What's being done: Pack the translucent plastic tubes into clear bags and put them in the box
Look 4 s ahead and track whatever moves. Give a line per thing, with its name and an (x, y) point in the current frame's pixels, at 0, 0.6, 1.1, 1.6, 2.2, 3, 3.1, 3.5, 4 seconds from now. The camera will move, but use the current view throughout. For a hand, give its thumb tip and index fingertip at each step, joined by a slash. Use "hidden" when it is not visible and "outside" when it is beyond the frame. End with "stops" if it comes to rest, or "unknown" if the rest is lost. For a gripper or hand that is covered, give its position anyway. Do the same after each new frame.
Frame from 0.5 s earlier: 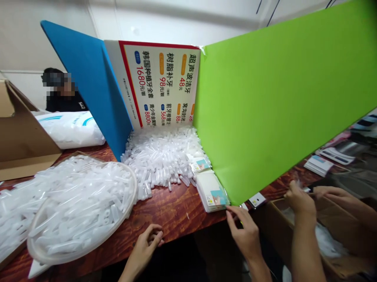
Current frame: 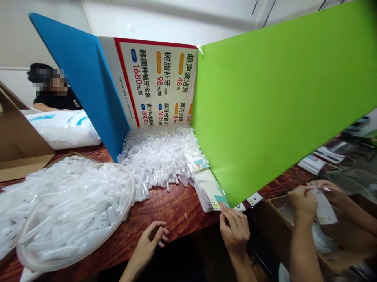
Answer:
clear bag with white and teal card: (211, 190) (149, 225) (153, 245) (152, 252) (149, 255) (144, 274) (145, 278) (141, 245) (139, 260)
left hand: (163, 226)/(167, 224) (145, 224)/(149, 230) (148, 238)/(151, 244) (148, 245)/(151, 251) (145, 249)/(152, 252) (151, 266)/(144, 272) (151, 268)/(146, 270) (135, 237)/(144, 225) (134, 259)/(145, 239)
right hand: (219, 211)/(215, 207) (183, 182)/(179, 181) (168, 210)/(164, 209) (166, 215)/(166, 214) (165, 218)/(165, 221) (147, 248)/(153, 246) (143, 251)/(149, 251) (167, 187)/(165, 184) (153, 223)/(155, 220)

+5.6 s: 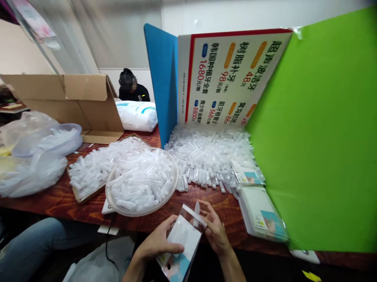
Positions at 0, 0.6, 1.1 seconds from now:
clear bag with white and teal card: (181, 244) (193, 249) outside
left hand: (185, 253)/(186, 224) (195, 255)/(193, 226) (199, 223)/(191, 212)
right hand: (198, 216)/(198, 203) (219, 222)/(195, 224) outside

